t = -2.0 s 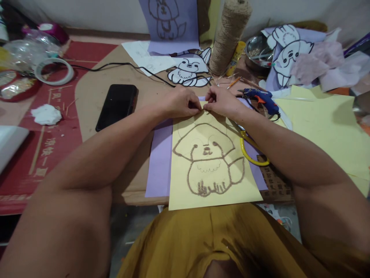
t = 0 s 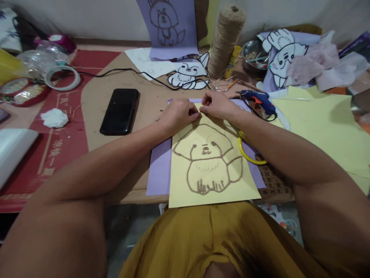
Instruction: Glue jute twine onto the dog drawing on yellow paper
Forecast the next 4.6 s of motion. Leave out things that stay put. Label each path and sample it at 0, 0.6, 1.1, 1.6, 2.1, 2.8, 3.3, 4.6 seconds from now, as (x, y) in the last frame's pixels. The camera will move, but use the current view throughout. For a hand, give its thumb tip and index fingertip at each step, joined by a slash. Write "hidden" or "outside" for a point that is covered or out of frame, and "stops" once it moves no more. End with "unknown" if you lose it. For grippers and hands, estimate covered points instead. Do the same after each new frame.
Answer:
right hand: (203, 109)/(203, 105) (205, 110)/(201, 112) (205, 109)/(200, 111) (202, 110)/(199, 112) (204, 108)/(199, 112) (206, 108)/(199, 112) (207, 108)/(199, 112) (251, 90)/(252, 101)

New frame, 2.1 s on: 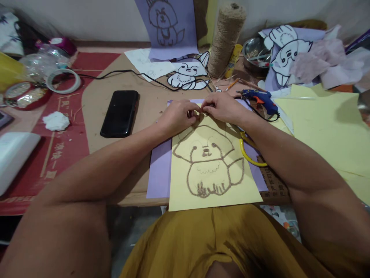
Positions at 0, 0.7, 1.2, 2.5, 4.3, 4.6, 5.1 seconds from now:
blue hot glue gun: (264, 99) (264, 99) (264, 99) (258, 99) (236, 89) (226, 100) (226, 101)
left hand: (194, 117)/(200, 114) (196, 116)/(201, 117) (196, 116)/(201, 116) (198, 116)/(200, 116) (194, 106)/(197, 108) stops
right hand: (205, 109)/(199, 113) (207, 109)/(199, 113) (208, 109)/(199, 112) (253, 90)/(253, 101) (233, 109)/(233, 99) (228, 117)/(225, 107) (226, 118)/(223, 106)

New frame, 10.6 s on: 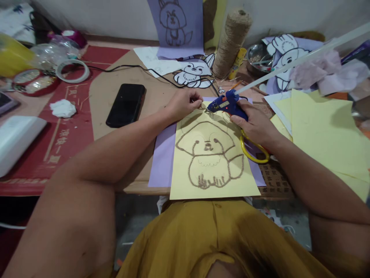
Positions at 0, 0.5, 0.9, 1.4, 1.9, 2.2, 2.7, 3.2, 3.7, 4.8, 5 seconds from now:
blue hot glue gun: (228, 103) (230, 101) (233, 99) (264, 77) (271, 92) (267, 97) stops
left hand: (198, 103)/(201, 104) (198, 103)/(201, 104) (199, 103)/(201, 104) (199, 103)/(201, 104) (198, 107)/(200, 108) (199, 109)/(200, 109) (197, 111)/(201, 111) (197, 113)/(201, 113) (193, 113)/(199, 111) (194, 113)/(202, 111) (195, 112)/(203, 111)
right hand: (230, 117)/(226, 105) (230, 117)/(228, 104) (232, 115)/(231, 105) (261, 88)/(259, 95) (263, 95)/(264, 99) (258, 98)/(259, 95) (208, 107)/(202, 110) (209, 108)/(202, 112) (203, 116)/(203, 111) (202, 116)/(205, 116) (205, 114)/(205, 116)

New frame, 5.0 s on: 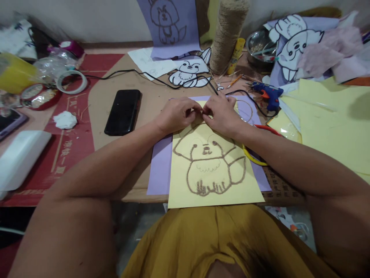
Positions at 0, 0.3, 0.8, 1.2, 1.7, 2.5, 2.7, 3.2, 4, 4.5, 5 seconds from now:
left hand: (193, 114)/(201, 111) (192, 113)/(201, 113) (192, 114)/(201, 115) (192, 115)/(202, 114) (193, 116)/(203, 117) (193, 116)/(202, 117) (189, 111)/(201, 110) (188, 108)/(196, 101) (192, 119)/(204, 118) (200, 112)/(202, 111) (203, 114)/(205, 114)
right hand: (203, 114)/(204, 117) (204, 114)/(204, 117) (209, 114)/(206, 117) (208, 114)/(206, 118) (208, 114)/(206, 118) (208, 114)/(207, 119) (207, 114)/(207, 119) (208, 114)/(207, 119) (208, 114)/(208, 116) (208, 113)/(208, 115) (212, 101)/(211, 105)

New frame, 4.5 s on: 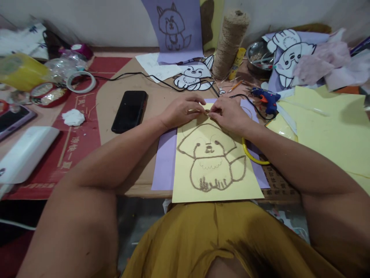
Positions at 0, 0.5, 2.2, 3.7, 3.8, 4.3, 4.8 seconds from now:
blue hot glue gun: (268, 97) (268, 97) hidden (230, 104) stops
right hand: (210, 114)/(210, 117) (214, 103)/(214, 107) unknown

